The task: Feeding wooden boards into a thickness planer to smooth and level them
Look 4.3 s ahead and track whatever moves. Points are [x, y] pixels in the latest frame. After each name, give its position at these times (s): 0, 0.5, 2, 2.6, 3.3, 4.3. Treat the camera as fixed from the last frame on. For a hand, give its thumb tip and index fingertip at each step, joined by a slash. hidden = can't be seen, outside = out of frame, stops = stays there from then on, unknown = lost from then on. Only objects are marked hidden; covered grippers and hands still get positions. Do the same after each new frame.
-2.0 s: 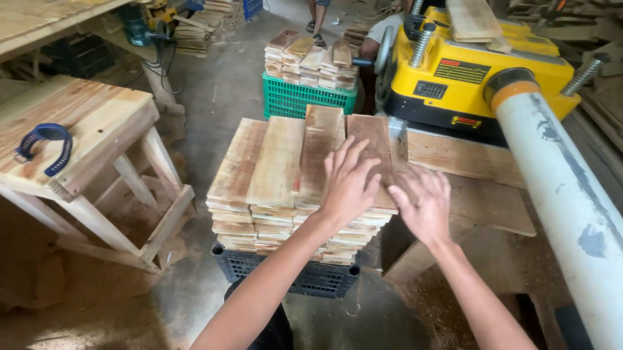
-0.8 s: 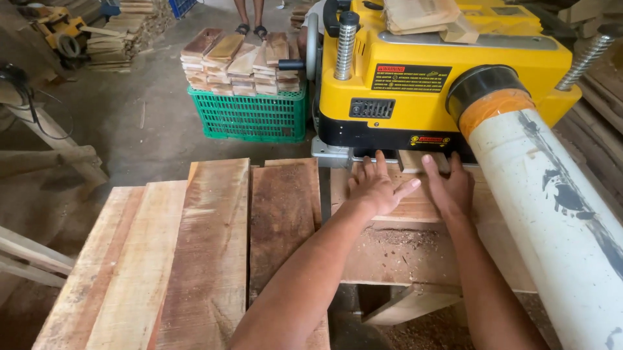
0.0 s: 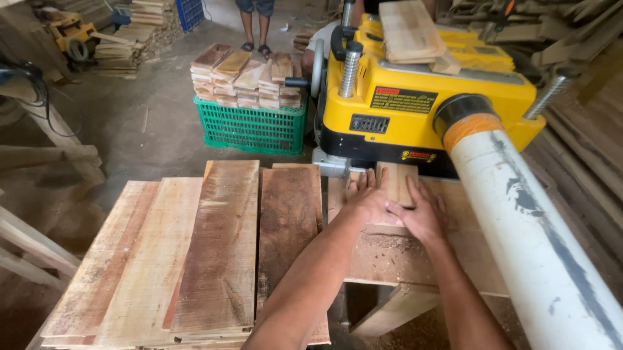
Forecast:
pale yellowish wooden board: [397, 185] [397, 193] [60, 275] [166, 233] [150, 245] [150, 245]
left hand: [398, 220]/[384, 171] [382, 222]/[382, 192] [22, 322]/[52, 294] [143, 259]/[143, 247] [266, 288]/[267, 270] [384, 211]/[359, 190]
right hand: [384, 203]/[410, 178] [380, 223]/[408, 196] outside/[93, 320] outside/[195, 276] [330, 278]/[349, 248] [389, 200]/[436, 180]

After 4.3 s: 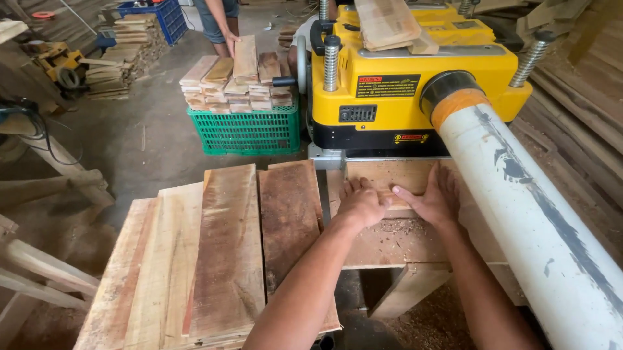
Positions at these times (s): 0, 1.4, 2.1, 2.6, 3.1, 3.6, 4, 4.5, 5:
orange-brown wooden board: hidden [403, 172] [404, 183] [402, 210] [264, 214] [104, 240] [174, 247] [178, 254] [165, 260]
left hand: [389, 201]/[362, 184] [401, 200]/[388, 189] [393, 212]/[389, 209] [407, 232]/[391, 241] [237, 244]/[247, 242] [82, 316]/[85, 305] [202, 296]/[191, 278] [161, 307]/[153, 299] [228, 293]/[225, 276]
right hand: [393, 190]/[437, 164] [403, 199]/[424, 158] [391, 227]/[418, 190] [389, 275]/[413, 242] outside/[260, 281] outside/[158, 326] outside/[185, 318] outside/[185, 312] outside/[222, 310]

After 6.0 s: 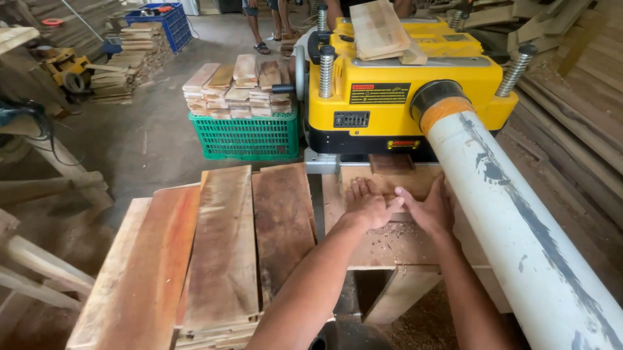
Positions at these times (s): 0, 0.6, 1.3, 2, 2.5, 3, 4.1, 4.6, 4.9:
dark brown knotted board: [391, 163] [400, 175] [394, 187] [395, 217] [366, 248] [204, 261] [163, 264] [165, 270] [162, 269]
left hand: [402, 201]/[370, 184] [403, 200]/[373, 168] [412, 244]/[392, 180] [381, 283]/[390, 225] [361, 315]/[370, 261] [195, 341]/[187, 279] outside/[121, 298] outside/[133, 298] [240, 349]/[258, 293]
right hand: [397, 191]/[443, 173] [397, 197]/[431, 156] [394, 223]/[404, 178] [389, 287]/[408, 228] [355, 338]/[376, 272] outside/[206, 294] outside/[145, 311] outside/[149, 335] [251, 309]/[268, 264]

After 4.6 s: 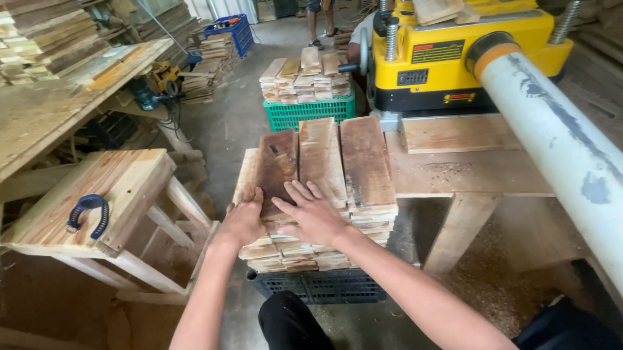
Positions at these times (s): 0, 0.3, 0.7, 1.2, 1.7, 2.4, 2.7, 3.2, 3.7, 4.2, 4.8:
light tan wooden board: hidden [447, 110] [447, 110] [453, 110] [449, 117] [448, 128] [450, 134] [446, 157] [386, 147] [280, 162] [273, 165]
left hand: [272, 232]/[260, 186] [334, 202]/[343, 173] [418, 164]/[427, 145] [456, 134]/[426, 115] [447, 149]/[431, 116] [444, 170]/[442, 133] [418, 174]/[442, 138] [426, 196]/[439, 161] [391, 205]/[386, 146] [291, 209]/[273, 161] [271, 211]/[255, 165]
right hand: [278, 232]/[274, 203] [340, 178]/[348, 159] [444, 147]/[470, 139] [446, 138]/[486, 111] [441, 137]/[463, 109] [432, 158]/[457, 130] [432, 175]/[454, 138] [441, 201]/[454, 168] [385, 204]/[397, 156] [284, 212]/[280, 176] [266, 216]/[274, 179]

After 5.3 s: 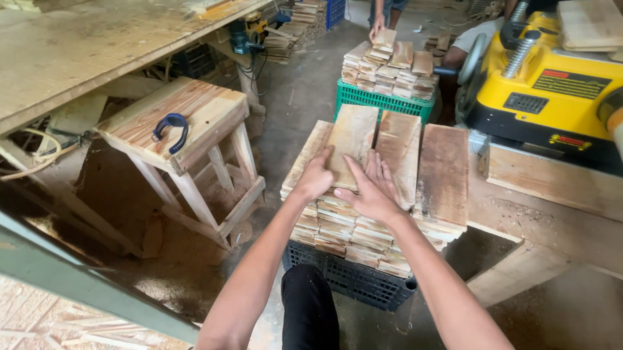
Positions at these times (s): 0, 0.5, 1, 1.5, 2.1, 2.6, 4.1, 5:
golden dark-streaked wooden board: hidden [573, 155] [573, 155] [552, 155] [555, 156] [552, 163] [535, 197] [445, 177]
left hand: [331, 178]/[333, 147] [382, 194]/[394, 174] [493, 222]/[487, 216] [527, 194]/[523, 171] [529, 198]/[528, 163] [531, 208]/[529, 162] [502, 246]/[532, 196] [435, 239]/[434, 174]
right hand: [333, 194]/[344, 155] [395, 219]/[403, 180] [514, 225]/[542, 218] [530, 185]/[579, 180] [542, 175]/[582, 161] [526, 193]/[553, 171] [507, 244]/[541, 210] [425, 234]/[444, 193]

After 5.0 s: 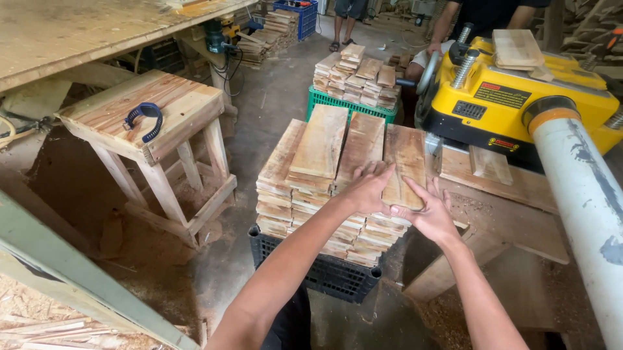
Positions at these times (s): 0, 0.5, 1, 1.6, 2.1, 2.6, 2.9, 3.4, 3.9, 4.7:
pale pinkish mottled board: [491, 164] [491, 164] [491, 164] [495, 162] [486, 168] [487, 174] [493, 178] [498, 188] [466, 152] [281, 135]
left hand: [396, 217]/[395, 163] [392, 214]/[396, 158] [471, 213]/[464, 185] [494, 212]/[493, 178] [474, 204]/[474, 172] [463, 211]/[469, 177] [474, 217]/[485, 177] [513, 218]/[491, 224] [461, 166]/[454, 166] [261, 144]/[265, 148]
right hand: [388, 212]/[403, 178] [390, 206]/[406, 167] [469, 187]/[485, 187] [496, 178]/[520, 175] [470, 197]/[493, 171] [464, 201]/[488, 181] [468, 210]/[490, 188] [477, 222]/[490, 208] [456, 196]/[472, 176] [276, 188]/[274, 155]

